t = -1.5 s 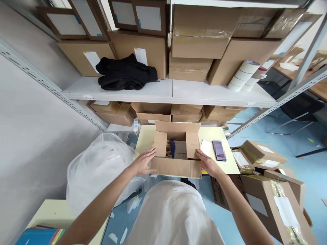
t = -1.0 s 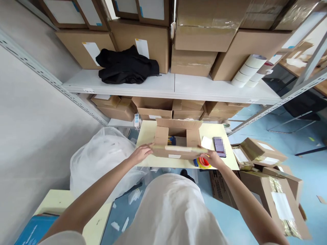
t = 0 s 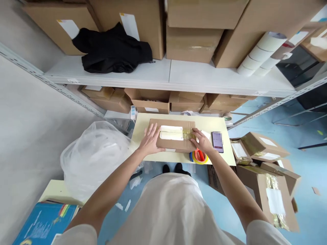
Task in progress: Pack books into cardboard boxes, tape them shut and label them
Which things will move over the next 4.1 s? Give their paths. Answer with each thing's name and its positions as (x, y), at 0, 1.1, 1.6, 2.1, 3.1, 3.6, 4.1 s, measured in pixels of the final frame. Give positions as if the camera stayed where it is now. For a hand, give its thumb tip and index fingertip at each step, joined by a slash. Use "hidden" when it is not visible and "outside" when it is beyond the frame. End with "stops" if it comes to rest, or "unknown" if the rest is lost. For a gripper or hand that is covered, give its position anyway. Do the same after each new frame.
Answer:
blue and orange tape dispenser: (199, 157) (211, 126) (185, 127) (183, 127) (188, 129) (191, 129) (203, 135)
left hand: (164, 149)/(159, 129) (170, 147)/(164, 127) (167, 124)/(168, 122) (167, 124)/(164, 123) unknown
right hand: (193, 140)/(191, 134) (219, 130)/(217, 135) (188, 120)/(191, 126) (187, 122)/(193, 128) (190, 125)/(199, 129) (193, 125)/(202, 130) (204, 132)/(210, 137)

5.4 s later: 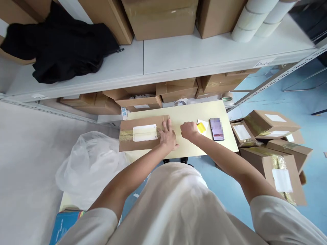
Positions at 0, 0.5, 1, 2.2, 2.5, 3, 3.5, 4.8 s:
brown cardboard box with white labels: (145, 133) (144, 134) (145, 134) (147, 131) (143, 128) (158, 125) (170, 122) (156, 132)
blue and orange tape dispenser: (199, 127) (199, 139) (199, 147) (191, 145) (194, 143) (196, 139) (200, 136) (178, 160)
left hand: (182, 146)/(175, 131) (155, 131)/(144, 120) (118, 135)/(126, 134) (132, 123)/(125, 116) (166, 134)/(168, 122) (178, 130)/(179, 126) (196, 125)/(192, 128) (169, 137)/(175, 133)
right hand: (177, 131)/(182, 129) (199, 148)/(199, 142) (180, 149)/(185, 133) (180, 128)/(184, 125) (193, 153)/(198, 147) (195, 147)/(196, 148) (203, 143)/(200, 143) (181, 155)/(176, 156)

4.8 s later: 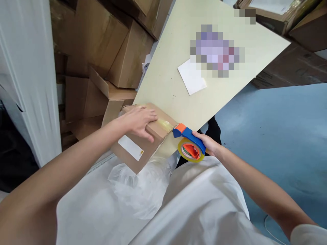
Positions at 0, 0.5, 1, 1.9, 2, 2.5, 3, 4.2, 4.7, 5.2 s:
brown cardboard box with white labels: (142, 136) (143, 141) (130, 130) (136, 130) (136, 132) (126, 139) (125, 140) (135, 132) (137, 131) (131, 125)
blue and orange tape dispenser: (190, 143) (172, 125) (179, 134) (195, 152) (193, 153) (141, 107) (157, 117) (132, 105) (189, 155) (157, 121)
left hand: (156, 132)/(162, 116) (143, 119)/(143, 107) (139, 108)/(128, 89) (137, 106)/(126, 90) (136, 106)/(124, 90) (138, 131)/(115, 117) (144, 127)/(122, 110) (137, 123)/(115, 111) (139, 125)/(115, 111) (130, 133)/(111, 128)
right hand: (191, 133)/(187, 138) (179, 114)/(172, 119) unknown

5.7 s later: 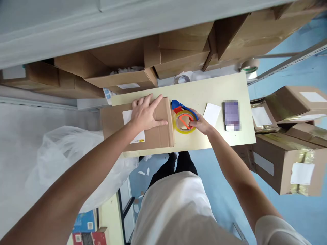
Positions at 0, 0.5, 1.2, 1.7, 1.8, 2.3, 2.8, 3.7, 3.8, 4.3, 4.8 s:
brown cardboard box with white labels: (138, 126) (139, 130) (139, 133) (142, 131) (143, 128) (142, 134) (137, 135) (147, 125) (145, 126) (147, 127) (141, 131)
blue and orange tape dispenser: (183, 118) (201, 135) (199, 134) (198, 133) stops
left hand: (167, 122)/(161, 94) (169, 137)/(170, 109) (172, 132)/(171, 104) (129, 139)/(107, 124) (122, 140)/(100, 129) (113, 143)/(120, 139) (101, 140)/(99, 131) (113, 136)/(108, 129) (114, 138)/(110, 131) (120, 140)/(115, 133) (125, 140)/(121, 128)
right hand: (190, 122)/(185, 108) (210, 138)/(197, 126) unknown

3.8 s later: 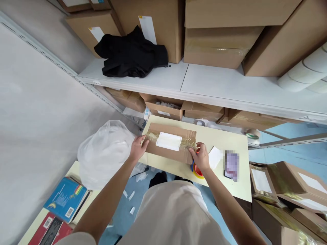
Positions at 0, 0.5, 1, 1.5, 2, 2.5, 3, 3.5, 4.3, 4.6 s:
white shipping label: (215, 157) (215, 157) (215, 157) (214, 153) (217, 150) (219, 149) (219, 142) (222, 131) (216, 136) (216, 132)
left hand: (148, 142)/(147, 137) (150, 144)/(150, 139) (156, 145)/(157, 137) (204, 150)/(207, 145) (210, 153)/(210, 148) (219, 149)/(219, 151) (223, 135)/(223, 135) (223, 132)/(224, 122) (218, 133)/(215, 135) (218, 127)/(216, 129)
right hand: (191, 149)/(196, 145) (191, 153)/(192, 147) (209, 156)/(209, 150) (213, 164)/(210, 155) (215, 158)/(214, 160) (223, 153)/(220, 150) (221, 146)/(218, 145) (221, 143)/(217, 147) (214, 148)/(215, 145) (214, 150)/(223, 146)

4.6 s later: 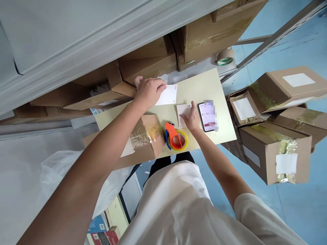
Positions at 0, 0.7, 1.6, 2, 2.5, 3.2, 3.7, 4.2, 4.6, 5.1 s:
white shipping label: (167, 95) (115, 178) (58, 244) (38, 239) (41, 234) (63, 214) (85, 212) (103, 221) (103, 237) (107, 237)
left hand: (165, 86)/(166, 89) (96, 187)/(101, 174) outside/(72, 237) outside/(73, 239) outside/(81, 242) (82, 241)/(97, 234) (108, 235)/(119, 230) (127, 241)/(132, 232) outside/(136, 243) outside/(138, 244)
right hand: (181, 113)/(191, 102) (138, 183)/(143, 167) (73, 244)/(65, 243) outside/(63, 244) outside (90, 238)/(93, 229) (113, 234)/(111, 229) outside/(126, 241) outside outside

